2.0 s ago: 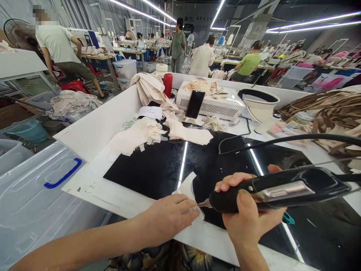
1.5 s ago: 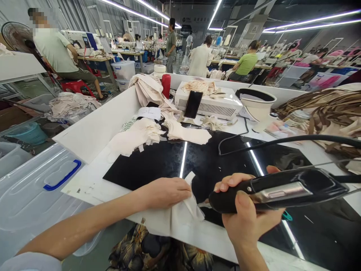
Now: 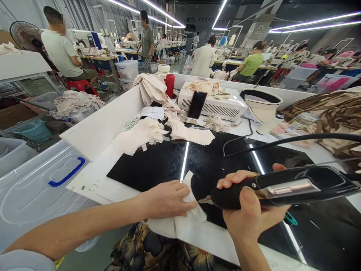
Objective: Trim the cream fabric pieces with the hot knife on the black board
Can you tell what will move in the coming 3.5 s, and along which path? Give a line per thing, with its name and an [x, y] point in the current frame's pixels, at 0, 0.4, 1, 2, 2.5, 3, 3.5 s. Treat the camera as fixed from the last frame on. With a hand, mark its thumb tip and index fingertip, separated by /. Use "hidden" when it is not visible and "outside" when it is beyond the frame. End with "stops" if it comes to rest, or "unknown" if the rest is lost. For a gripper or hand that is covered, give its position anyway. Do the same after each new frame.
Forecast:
black electric hot knife: [281, 188] [269, 184] [263, 181] [261, 180] [252, 171] [246, 166] [249, 162]
left hand: [187, 214]/[195, 204] [187, 213]/[195, 204] [192, 205]/[191, 199] [181, 197]/[186, 198] stops
right hand: [238, 181]/[277, 165] [233, 175]/[267, 162] [226, 173]/[260, 159] [226, 173]/[263, 160] [218, 165]/[251, 153] [216, 161]/[248, 149] [219, 160]/[248, 147]

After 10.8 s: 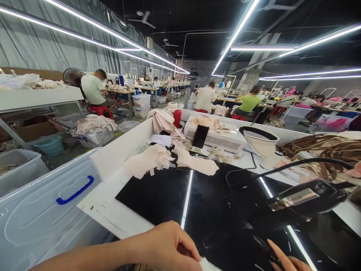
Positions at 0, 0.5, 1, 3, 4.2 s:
cream fabric piece: [208, 266] [183, 255] [186, 193] [198, 162] [198, 162]
cream fabric piece: hidden hidden hidden [164, 184] [180, 234]
left hand: outside [197, 244]/[196, 242] [177, 174]/[174, 176] [160, 180]/[162, 181] [195, 233]/[186, 231]

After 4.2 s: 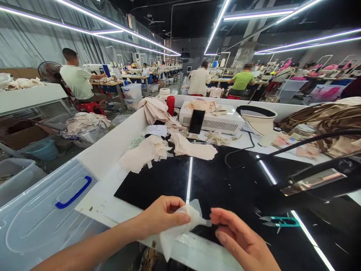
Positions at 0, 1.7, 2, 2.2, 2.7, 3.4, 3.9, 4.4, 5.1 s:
black electric hot knife: [305, 184] [305, 184] [305, 184] [305, 184] [274, 169] [252, 163] [258, 165] [261, 167] [258, 168]
cream fabric piece: [182, 224] [205, 217] [206, 223] [206, 221] [198, 223] stops
left hand: [196, 222]/[188, 219] [201, 215]/[207, 216] [202, 217]/[205, 223] [207, 214]/[209, 222] [208, 217]/[207, 224] [205, 215]/[208, 224] [204, 215]/[207, 225] [204, 215]/[206, 226] [213, 219]/[209, 224]

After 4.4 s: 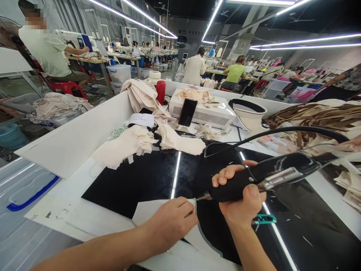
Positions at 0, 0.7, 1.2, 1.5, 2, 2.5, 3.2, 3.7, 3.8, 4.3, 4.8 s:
black electric hot knife: [262, 178] [257, 179] [255, 179] [256, 179] [255, 178] [262, 178] [261, 179] [259, 180] [258, 180] [252, 178] [248, 180]
left hand: [185, 214]/[187, 225] [194, 218]/[190, 224] [189, 217]/[183, 225] [185, 215]/[186, 221] [187, 216]/[189, 218] [190, 218]/[189, 218] [191, 218]/[190, 218] [190, 217]/[191, 218] [189, 217]/[190, 218] [187, 216]/[189, 219] [186, 215]/[190, 217]
right hand: [246, 182]/[245, 164] [237, 183]/[238, 166] [235, 183]/[237, 166] [234, 183]/[237, 166] [233, 183]/[235, 165] [239, 181]/[242, 165] [237, 182]/[242, 166] [234, 183]/[240, 168] [233, 182]/[239, 167] [227, 179]/[235, 166] [225, 180]/[232, 167]

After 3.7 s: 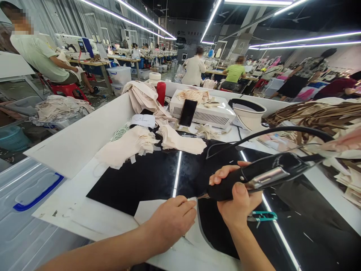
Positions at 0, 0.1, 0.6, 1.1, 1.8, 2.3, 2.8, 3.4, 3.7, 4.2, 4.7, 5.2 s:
black electric hot knife: [257, 176] [256, 176] [251, 174] [247, 176] [284, 194] [324, 247] [315, 244] [312, 244] [305, 239] [297, 227] [300, 236] [297, 237]
cream fabric piece: [178, 221] [178, 221] [177, 221] [177, 220] [177, 210] [166, 205] [164, 206] [163, 208] stops
left hand: [191, 215]/[192, 216] [191, 215]/[192, 216] [189, 214]/[191, 217] [188, 213]/[192, 215] [178, 200]/[182, 198] [196, 230]/[200, 232] [197, 233]/[196, 234] [193, 232]/[194, 235] [193, 231]/[195, 234] [192, 231]/[194, 234] [191, 229]/[194, 233] [191, 229]/[189, 233]
right hand: [233, 179]/[239, 165] [232, 178]/[239, 165] [227, 175]/[235, 164] [225, 177]/[231, 165] [238, 193]/[255, 178] [280, 248]/[278, 213] [264, 245]/[267, 212] [263, 243]/[268, 213] [264, 243]/[267, 210] [258, 229]/[265, 203] [261, 232]/[266, 206] [257, 234]/[266, 210]

